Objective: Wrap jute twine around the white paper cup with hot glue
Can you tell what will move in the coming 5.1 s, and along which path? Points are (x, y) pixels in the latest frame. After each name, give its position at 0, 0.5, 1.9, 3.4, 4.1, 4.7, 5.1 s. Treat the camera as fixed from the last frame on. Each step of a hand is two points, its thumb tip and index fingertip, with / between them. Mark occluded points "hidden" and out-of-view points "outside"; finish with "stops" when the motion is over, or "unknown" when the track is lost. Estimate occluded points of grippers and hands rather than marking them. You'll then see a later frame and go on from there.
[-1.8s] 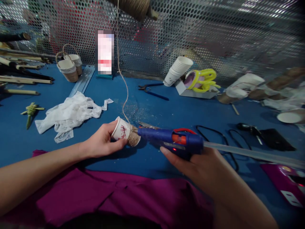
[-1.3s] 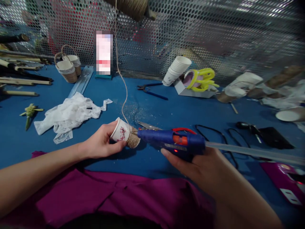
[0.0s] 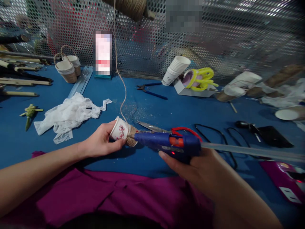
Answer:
white paper cup partly wrapped in twine: (123, 132) (124, 134) (125, 134) (127, 137) (127, 137) (124, 130) (123, 129)
blue hot glue gun: (169, 144) (176, 140) (176, 141) (176, 137) (174, 137) (175, 122) (160, 111)
left hand: (125, 139)/(127, 140) (125, 143)/(125, 147) (125, 144)/(125, 149) (125, 147)/(124, 151) (125, 147)/(124, 152) (123, 138)/(121, 140) (124, 137)/(124, 134)
right hand: (162, 151)/(156, 150) (166, 149)/(170, 162) (166, 151)/(180, 170) (166, 147)/(186, 169) (164, 147)/(186, 168) (163, 130)/(166, 139) (159, 113)/(162, 117)

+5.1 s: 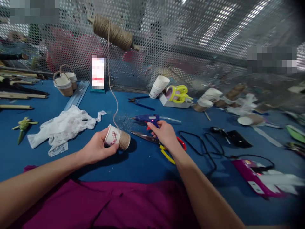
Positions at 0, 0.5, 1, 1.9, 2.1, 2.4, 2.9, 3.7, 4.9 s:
white paper cup partly wrapped in twine: (117, 138) (123, 148) (123, 150) (124, 153) (124, 153) (122, 153) (122, 151) (125, 161) (126, 166)
jute twine strand: (111, 88) (111, 88) (127, 97) (126, 96) (126, 96) (125, 96) (124, 96) (121, 100) (151, 91)
left hand: (118, 145)/(118, 142) (121, 156)/(121, 161) (120, 159)/(118, 160) (123, 163)/(118, 168) (123, 164)/(120, 169) (122, 164)/(119, 168) (127, 155)/(124, 154) (129, 168)/(127, 164) (129, 177)/(130, 173)
right hand: (148, 123)/(151, 126) (135, 127)/(131, 130) (131, 139)/(131, 142) (128, 138)/(132, 144) (128, 138)/(132, 144) (129, 137)/(130, 144) (128, 140)/(132, 147) (133, 129)/(121, 124) (166, 111)/(160, 108)

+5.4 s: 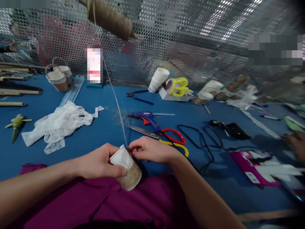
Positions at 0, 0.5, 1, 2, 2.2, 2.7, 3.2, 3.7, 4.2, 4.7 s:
white paper cup partly wrapped in twine: (126, 168) (121, 149) (119, 143) (114, 132) (113, 130) (105, 136) stops
blue hot glue gun: (146, 118) (146, 118) (152, 110) (153, 111) (153, 111) (129, 124) (124, 125) stops
jute twine strand: (114, 94) (104, 85) stops
left hand: (127, 177)/(130, 173) (126, 154)/(124, 151) (121, 148)/(123, 148) unknown
right hand: (133, 156)/(126, 158) (150, 125)/(153, 124) (150, 121)/(153, 115) (150, 124)/(149, 122) (148, 124)/(149, 121) (128, 141)/(125, 127) (152, 122)/(154, 124) (151, 124)/(148, 123) (153, 123)/(150, 128) (153, 123)/(153, 126)

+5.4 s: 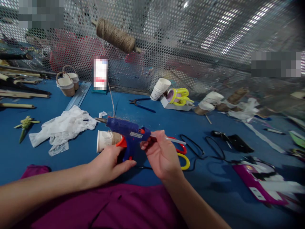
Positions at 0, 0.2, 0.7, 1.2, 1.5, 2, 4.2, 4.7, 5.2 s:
white paper cup partly wrapped in twine: (108, 141) (108, 141) (108, 141) (112, 141) (117, 142) stops
blue hot glue gun: (130, 133) (129, 132) (138, 133) (154, 130) (159, 136) (148, 145) (147, 146) stops
left hand: (135, 161)/(130, 162) (135, 160)/(130, 161) (135, 168)/(126, 166) (118, 135)/(117, 127) (118, 137)/(122, 136) (117, 131)/(121, 129) (117, 129)/(122, 129) (117, 130)/(123, 130) (116, 133)/(122, 131)
right hand: (160, 130)/(152, 135) (154, 130)/(152, 135) (133, 142)/(128, 142) (143, 136)/(140, 135) (145, 138)/(143, 140) (142, 152)/(148, 146) (141, 149)/(141, 152) (141, 151)/(139, 153) (146, 154)/(139, 155)

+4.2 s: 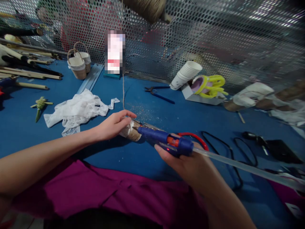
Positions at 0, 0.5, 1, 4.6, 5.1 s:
white paper cup partly wrapped in twine: (130, 130) (130, 130) (130, 131) (134, 135) (133, 135)
left hand: (131, 118)/(136, 119) (131, 120)/(136, 120) (130, 122)/(136, 121) (130, 132)/(140, 124) (130, 130)/(140, 123)
right hand: (158, 143)/(158, 147) (158, 146)/(155, 148) (163, 149)/(154, 149) (172, 148)/(159, 148) (167, 149)/(162, 153)

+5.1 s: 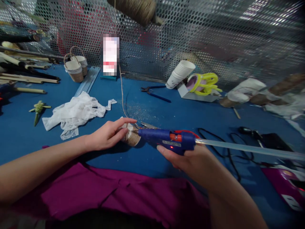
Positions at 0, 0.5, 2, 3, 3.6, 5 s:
white paper cup partly wrapped in twine: (130, 134) (130, 134) (130, 133) (126, 126) (131, 135) (132, 145)
blue hot glue gun: (168, 139) (167, 137) (165, 137) (170, 111) (154, 111) (154, 111)
jute twine strand: (122, 80) (122, 80) (122, 80) (122, 80) (122, 80) (128, 94)
left hand: (127, 129)/(137, 122) (127, 129)/(136, 122) (126, 126)/(135, 119) (122, 120)/(127, 108) (128, 133)/(134, 118) (132, 138)/(139, 127)
right hand: (164, 146)/(159, 150) (163, 146)/(156, 150) (167, 146)/(152, 147) (165, 112)/(165, 120) (148, 116)/(146, 119) (162, 109)/(163, 119)

